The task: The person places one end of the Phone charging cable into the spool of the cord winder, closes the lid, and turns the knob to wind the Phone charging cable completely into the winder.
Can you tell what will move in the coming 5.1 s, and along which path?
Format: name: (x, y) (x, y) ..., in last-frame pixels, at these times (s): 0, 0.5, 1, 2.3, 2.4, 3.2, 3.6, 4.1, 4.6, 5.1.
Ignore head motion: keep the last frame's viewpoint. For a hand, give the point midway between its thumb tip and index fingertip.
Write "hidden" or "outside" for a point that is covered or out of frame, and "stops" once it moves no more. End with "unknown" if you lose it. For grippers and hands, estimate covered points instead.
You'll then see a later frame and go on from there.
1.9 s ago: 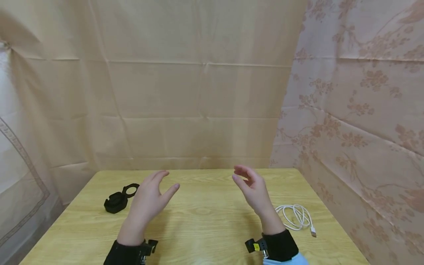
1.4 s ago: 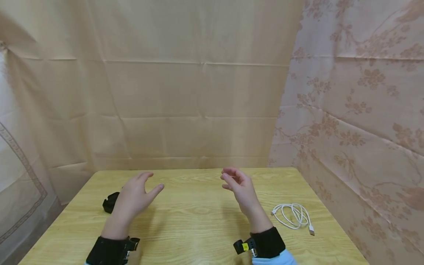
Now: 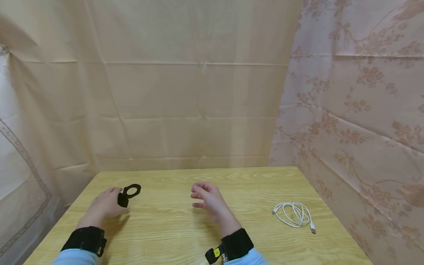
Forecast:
black cord winder: (123, 199) (122, 199) (123, 200) (160, 188) (164, 189) (191, 201) (200, 209) (202, 217) (201, 219) (198, 222)
left hand: (126, 198) (120, 200) (121, 200) (161, 190) (165, 190) (191, 203) (200, 211) (201, 218) (201, 222) (195, 217)
right hand: (194, 185) (181, 192) (177, 196) (200, 188) (203, 188) (217, 195) (223, 203) (225, 208) (225, 208) (230, 201)

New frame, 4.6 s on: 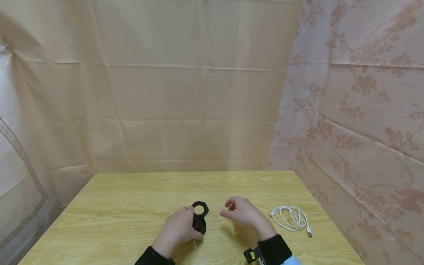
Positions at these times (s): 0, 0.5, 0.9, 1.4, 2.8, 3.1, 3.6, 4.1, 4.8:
right hand: (223, 210) (228, 203) (225, 204) (226, 205) (209, 220) (206, 224) stops

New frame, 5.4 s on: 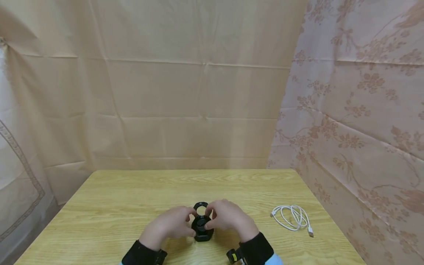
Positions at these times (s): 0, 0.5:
left hand: (197, 226) (197, 214)
right hand: (206, 222) (211, 206)

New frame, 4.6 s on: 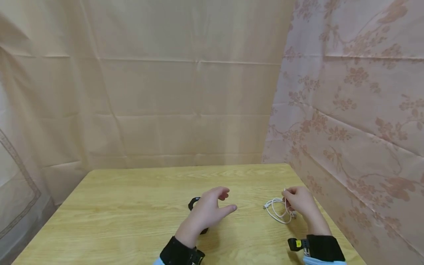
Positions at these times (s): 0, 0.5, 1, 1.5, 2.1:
white phone charging cable: (280, 209) (274, 201) (269, 202) (254, 211) (225, 209)
left hand: (235, 198) (225, 192) (224, 191) (222, 190) (218, 192)
right hand: (284, 194) (280, 178) (267, 176) (243, 188) (223, 191)

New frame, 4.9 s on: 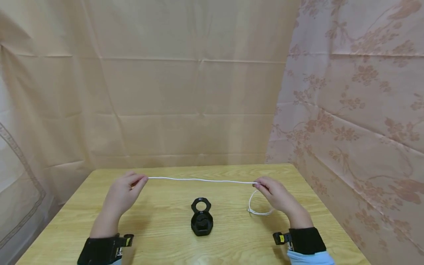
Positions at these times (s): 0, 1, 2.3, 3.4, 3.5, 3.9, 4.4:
white phone charging cable: (225, 181) (213, 180) (191, 201) (187, 199) (184, 206) (204, 201) (196, 199)
left hand: (148, 180) (113, 183) (111, 189) (177, 186) (188, 190) (201, 198) (188, 203)
right hand: (255, 186) (279, 184) (261, 179) (218, 192) (215, 194) (214, 200) (221, 198)

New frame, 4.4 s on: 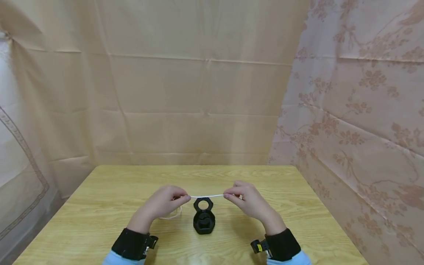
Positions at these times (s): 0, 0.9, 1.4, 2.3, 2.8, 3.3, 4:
white phone charging cable: (199, 197) (196, 188) (197, 191) (204, 199) (205, 201) (206, 208) (206, 217)
left hand: (191, 200) (181, 192) (184, 195) (194, 202) (192, 205) (193, 211) (194, 218)
right hand: (224, 196) (238, 192) (235, 197) (226, 202) (228, 202) (225, 210) (221, 218)

